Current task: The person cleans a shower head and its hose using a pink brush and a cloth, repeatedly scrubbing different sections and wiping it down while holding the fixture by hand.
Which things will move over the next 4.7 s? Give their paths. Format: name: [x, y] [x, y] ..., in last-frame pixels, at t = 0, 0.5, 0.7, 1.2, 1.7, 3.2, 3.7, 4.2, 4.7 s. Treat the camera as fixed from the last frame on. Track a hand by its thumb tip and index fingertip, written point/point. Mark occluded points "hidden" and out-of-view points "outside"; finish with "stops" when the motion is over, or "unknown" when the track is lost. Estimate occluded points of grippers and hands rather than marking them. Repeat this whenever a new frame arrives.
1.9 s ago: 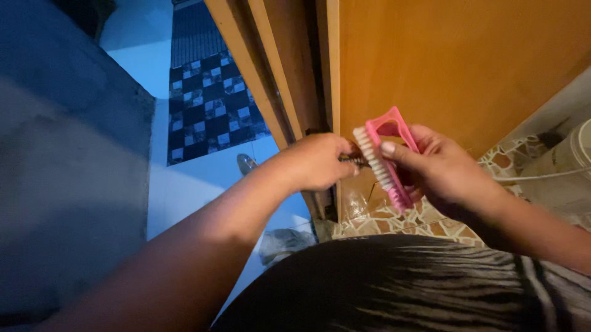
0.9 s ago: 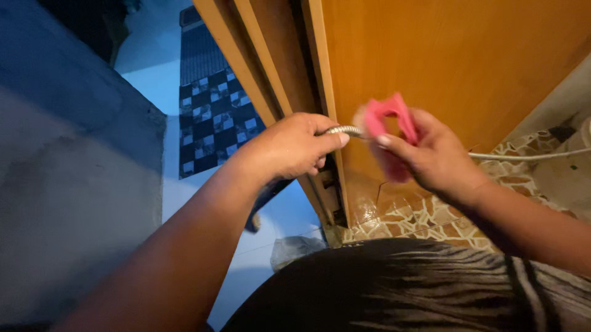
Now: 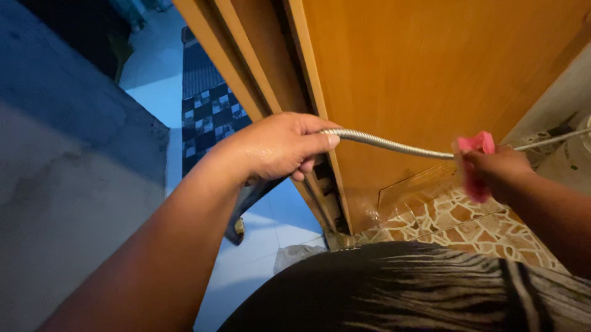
pink scrub brush: [474, 166] [440, 150] [466, 159] [526, 226] outside [530, 70] [540, 76] [482, 78] [425, 111]
chrome shower head with hose: [259, 191] [273, 188] [309, 174] [438, 164] [491, 193] [498, 154] [485, 130] [442, 103] [389, 76]
left hand: [335, 140]/[343, 136] [348, 133]/[351, 132] [374, 125]/[376, 123] [449, 51]/[444, 71] [495, 114]/[468, 117] outside/[556, 10] outside/[553, 33] outside/[470, 21] [378, 9]/[397, 32]
right hand: [453, 143]/[460, 147] [430, 145]/[434, 136] [472, 145]/[465, 151] [504, 187]/[476, 196] outside/[566, 156] [559, 34]/[567, 25] [537, 54]/[582, 18] [461, 83]/[493, 35] [412, 105]/[441, 76]

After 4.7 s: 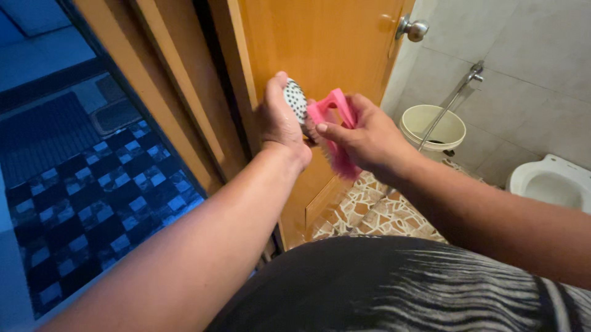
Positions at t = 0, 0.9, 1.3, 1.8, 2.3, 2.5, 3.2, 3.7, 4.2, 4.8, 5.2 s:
pink scrub brush: [332, 132] [442, 176] [456, 179] [451, 168] [492, 140] [504, 128] [477, 82] [448, 90] [426, 105] [426, 109] [427, 113]
chrome shower head with hose: [300, 115] [330, 152] [356, 172] [384, 190] [443, 138] [444, 119] [453, 76] [445, 80] [416, 102] [417, 108] [418, 113]
left hand: [278, 74]/[294, 87] [307, 75]/[313, 107] [371, 93]/[359, 128] [386, 159]/[382, 166] [452, 113]/[454, 130] [440, 107]/[447, 113] [468, 75]/[465, 75] [454, 86]/[446, 89] [422, 108]/[413, 106] [422, 112]/[412, 110] [424, 115]/[414, 117]
right hand: [324, 129]/[332, 108] [444, 161]/[437, 158] [451, 170]/[442, 169] [451, 154]/[433, 156] [488, 129]/[467, 132] [501, 115]/[479, 120] [480, 76]/[471, 84] [451, 80]/[446, 84] [444, 124]/[442, 129] [437, 134]/[437, 139] [433, 133]/[431, 132]

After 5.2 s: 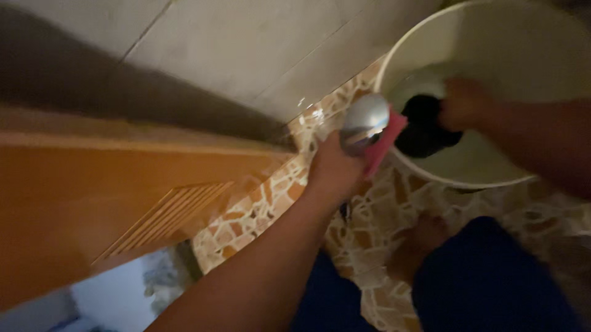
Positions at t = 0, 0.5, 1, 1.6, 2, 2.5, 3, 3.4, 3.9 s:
pink scrub brush: [385, 141] [383, 128] [378, 133] [366, 129] [361, 107] hidden outside [477, 321] outside
chrome shower head with hose: [360, 136] [356, 124] [351, 134] [337, 126] [328, 103] hidden [440, 302] [464, 294] outside
black water dipper: [425, 126] [423, 107] [429, 120] [438, 112] [443, 81] outside outside outside outside
left hand: [364, 157]/[352, 140] [362, 147]/[349, 123] [361, 155]/[348, 137] [353, 144]/[339, 130] [346, 123]/[337, 102] unknown
right hand: [442, 111]/[445, 100] [432, 130]/[424, 103] [449, 115]/[464, 100] [441, 136]/[458, 134] [461, 105]/[471, 130] outside outside outside outside

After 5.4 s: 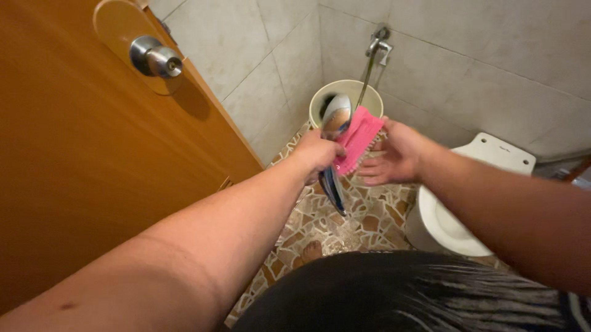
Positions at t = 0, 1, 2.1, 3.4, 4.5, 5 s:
pink scrub brush: [358, 139] [413, 130] [285, 175] [402, 208] outside [473, 266]
chrome shower head with hose: [331, 136] [375, 135] [220, 209] [367, 197] [453, 306] [435, 217]
left hand: [345, 152]/[343, 139] [387, 149]/[386, 139] [242, 198]/[235, 203] [389, 178]/[403, 188] [476, 312]/[471, 309] [457, 216]/[456, 213]
right hand: [379, 118]/[356, 149] [415, 110]/[397, 123] [283, 159]/[279, 171] [411, 196]/[389, 199] outside [473, 260]/[475, 252]

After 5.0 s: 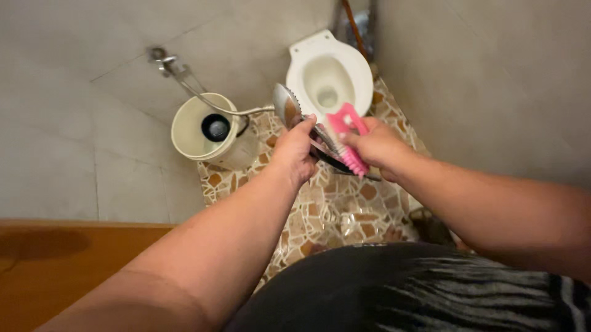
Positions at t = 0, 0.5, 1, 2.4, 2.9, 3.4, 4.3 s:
pink scrub brush: [347, 137] [238, 88] [171, 52] [166, 79] [181, 64] [186, 70] [215, 6]
chrome shower head with hose: [301, 131] [227, 122] [216, 121] [139, 87] [158, 82] [151, 76] [194, 46]
left hand: [310, 116]/[311, 115] [234, 103]/[238, 95] [209, 88]/[217, 86] [68, 24]/[146, 26] [110, 38]/[149, 28] [93, 20]/[150, 20] outside/[209, 28]
right hand: [341, 134]/[342, 128] [242, 90]/[241, 78] [177, 64]/[177, 39] [148, 66]/[149, 60] [152, 48]/[165, 64] [162, 52]/[169, 63] outside/[206, 6]

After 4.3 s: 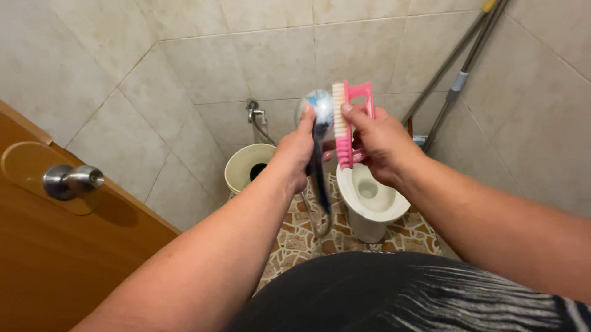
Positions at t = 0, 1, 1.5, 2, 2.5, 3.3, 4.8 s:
pink scrub brush: [350, 123] [342, 120] [331, 123] [329, 128] [318, 127] [374, 154] [246, 231]
chrome shower head with hose: [318, 138] [316, 129] [309, 128] [305, 128] [297, 132] [250, 102] [189, 268]
left hand: [310, 105]/[332, 130] [305, 102]/[328, 109] [293, 102]/[319, 107] [287, 101]/[313, 106] [279, 103]/[308, 108] [200, 96]/[239, 86] [200, 248]/[202, 254]
right hand: [347, 109]/[343, 121] [334, 117]/[343, 103] [322, 117]/[336, 101] [322, 127]/[329, 112] [310, 128]/[314, 110] [366, 151]/[351, 155] [233, 227]/[237, 230]

